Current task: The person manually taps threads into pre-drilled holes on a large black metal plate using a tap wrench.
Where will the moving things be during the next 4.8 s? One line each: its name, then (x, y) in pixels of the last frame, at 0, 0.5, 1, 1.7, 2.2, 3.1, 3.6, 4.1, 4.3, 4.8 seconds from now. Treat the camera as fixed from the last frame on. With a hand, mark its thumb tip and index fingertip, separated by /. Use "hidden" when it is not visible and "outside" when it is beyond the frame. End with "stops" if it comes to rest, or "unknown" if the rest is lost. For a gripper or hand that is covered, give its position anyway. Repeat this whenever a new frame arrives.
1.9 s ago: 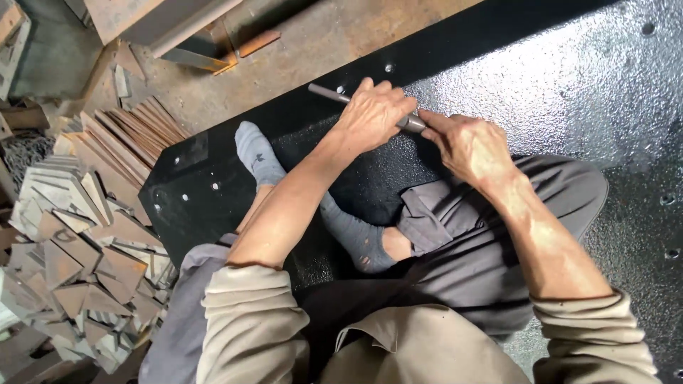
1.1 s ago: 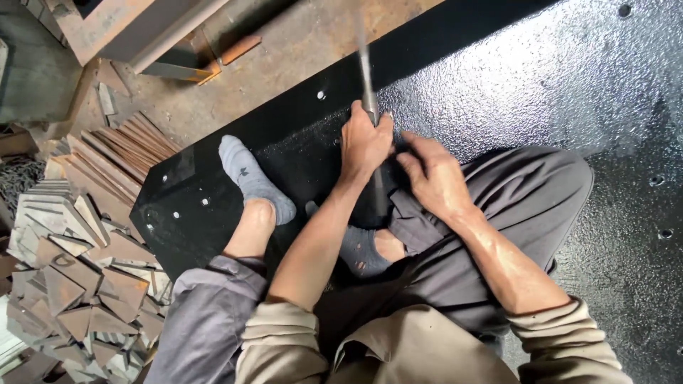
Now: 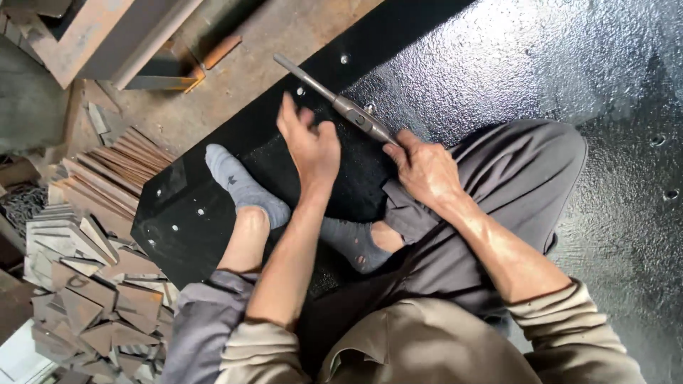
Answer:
steel tap wrench: (354, 114) (358, 101) (375, 117) (355, 110) (366, 106) (359, 115) (368, 113) (372, 113) (364, 115) (347, 124)
left hand: (323, 123)/(286, 94) (372, 111)/(355, 93) (367, 126)/(378, 104) (373, 105)/(339, 89) (372, 112)/(356, 74) (387, 117)/(348, 88) (356, 111)/(384, 90) (460, 38)/(430, 18) (469, 162)/(447, 148) (280, 128)/(274, 111)
right hand: (389, 149)/(398, 148) (389, 100)/(376, 57) (401, 122)/(420, 117) (380, 157)/(395, 154) (376, 77)/(372, 52) (376, 160)/(383, 162) (407, 100)/(426, 101) (355, 201)/(360, 191) (392, 258)/(381, 246) (503, 85)/(512, 36)

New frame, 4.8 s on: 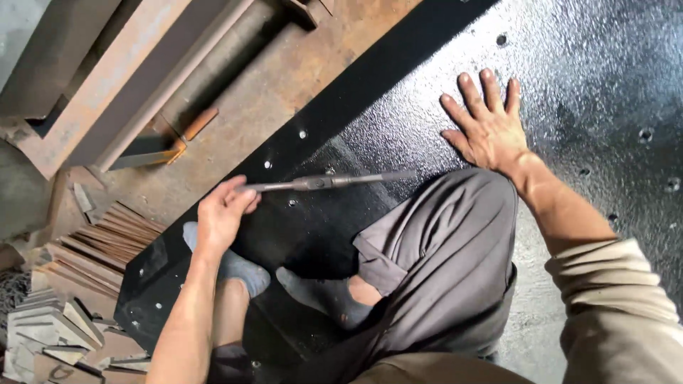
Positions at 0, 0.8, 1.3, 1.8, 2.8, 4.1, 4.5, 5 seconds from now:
steel tap wrench: (315, 183) (313, 189) (325, 190) (313, 186) hidden (341, 150) (323, 178) (326, 180)
left hand: (252, 196)/(246, 180) (263, 209)/(237, 186) (423, 183)/(413, 187) (251, 164)/(254, 161) (401, 126)/(383, 98) (422, 71)/(415, 54) (363, 208)/(350, 216) (339, 195)/(334, 163)
right hand: (443, 136)/(442, 97) (450, 127)/(457, 85) (451, 130)/(457, 90) (450, 123)/(456, 82) (457, 123)/(462, 83) (457, 117)/(460, 84) stops

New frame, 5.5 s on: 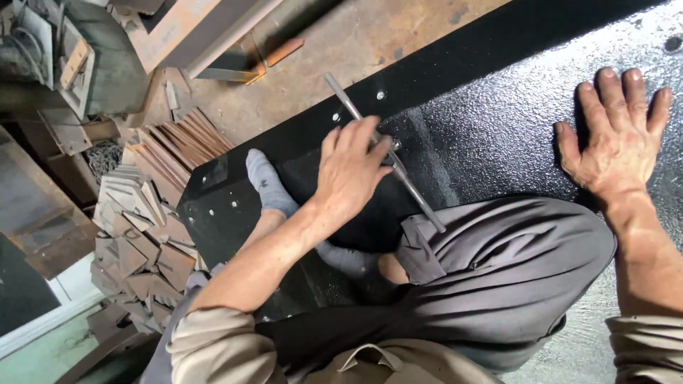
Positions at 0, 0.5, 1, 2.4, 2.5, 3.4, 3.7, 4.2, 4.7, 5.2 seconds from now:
steel tap wrench: (385, 153) (382, 155) (384, 156) (384, 155) (380, 151) (378, 149) (380, 148) (335, 141) (331, 168) (334, 171)
left hand: (388, 172)/(388, 137) (390, 165)/(371, 116) (388, 179)/(370, 119) (403, 152)/(366, 119) (395, 155)/(345, 108) (397, 162)/(385, 101) (381, 169)/(392, 156) (353, 145)/(351, 147) (339, 171)/(338, 163) (341, 176)/(336, 167)
right hand: (559, 126)/(582, 87) (562, 126)/(584, 86) (556, 130)/(579, 93) (554, 130)/(579, 95) (555, 133)/(578, 99) (555, 131)/(578, 92) (557, 129)/(580, 91) (553, 126)/(575, 88) (566, 125)/(589, 95) (501, 111)/(517, 80)

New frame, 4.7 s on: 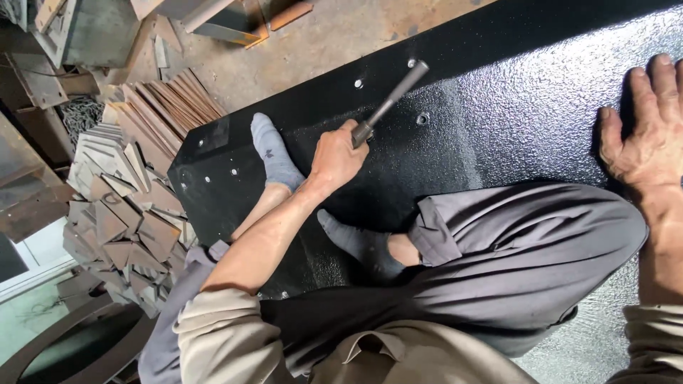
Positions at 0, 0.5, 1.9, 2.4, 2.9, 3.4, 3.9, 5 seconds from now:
steel tap wrench: (353, 139) (356, 143) (359, 135) (351, 148) (351, 143) (355, 135) (370, 136) (355, 140)
left hand: (363, 143)/(361, 135) (363, 148)/(359, 139) (365, 147)/(358, 123) (349, 146)/(369, 121) (362, 125)/(304, 118) (363, 127)/(327, 90) (363, 149)/(394, 126) (361, 135)/(386, 129)
right hand: (609, 114)/(638, 84) (561, 88)/(585, 55) (379, 131)/(364, 90) (373, 166)/(386, 161) (372, 171)/(384, 168) (375, 190)/(374, 176) (383, 144)/(393, 123) (401, 145)/(415, 132)

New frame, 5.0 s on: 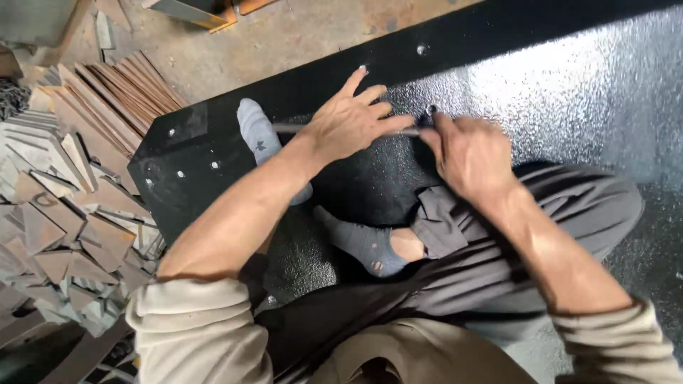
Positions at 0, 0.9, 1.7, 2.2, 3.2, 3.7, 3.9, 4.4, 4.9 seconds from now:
left hand: (378, 123)/(407, 117) (342, 209)/(356, 196) (374, 223)/(377, 211) (420, 16)/(415, 46) (479, 63)/(451, 54) (434, 211)/(426, 205) (333, 207)/(345, 190) (452, 45)/(434, 45) (324, 51)/(319, 53)
right hand: (426, 134)/(439, 121) (383, 127)/(368, 85) (376, 138)/(358, 102) (352, 254)/(356, 216) (334, 265)/(327, 240) (328, 119)/(330, 104) (376, 92)/(389, 86) (323, 189)/(323, 196) (426, 205)/(414, 198)

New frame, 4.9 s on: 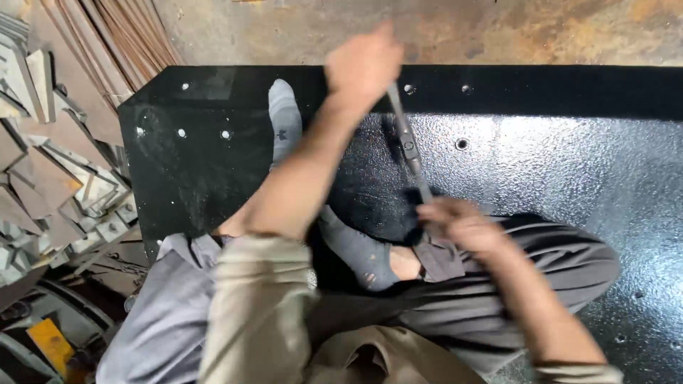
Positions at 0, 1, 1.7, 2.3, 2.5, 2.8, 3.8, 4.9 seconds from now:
steel tap wrench: (408, 145) (386, 140) (392, 145) (398, 149) (412, 144) (410, 145) (393, 143) (370, 182)
left hand: (390, 51)/(382, 51) (357, 127)/(360, 99) (362, 126)/(362, 112) (371, 145)/(376, 119) (377, 141)/(390, 107) (371, 150)/(391, 109) (385, 130)/(381, 117) (257, 362)/(254, 348)
right hand: (435, 224)/(422, 214) (369, 149)/(372, 144) (424, 162)/(405, 125) (414, 148)/(423, 110) (389, 149)/(438, 115) (417, 166)/(395, 142) (413, 154)/(397, 130) (360, 200)/(372, 186)

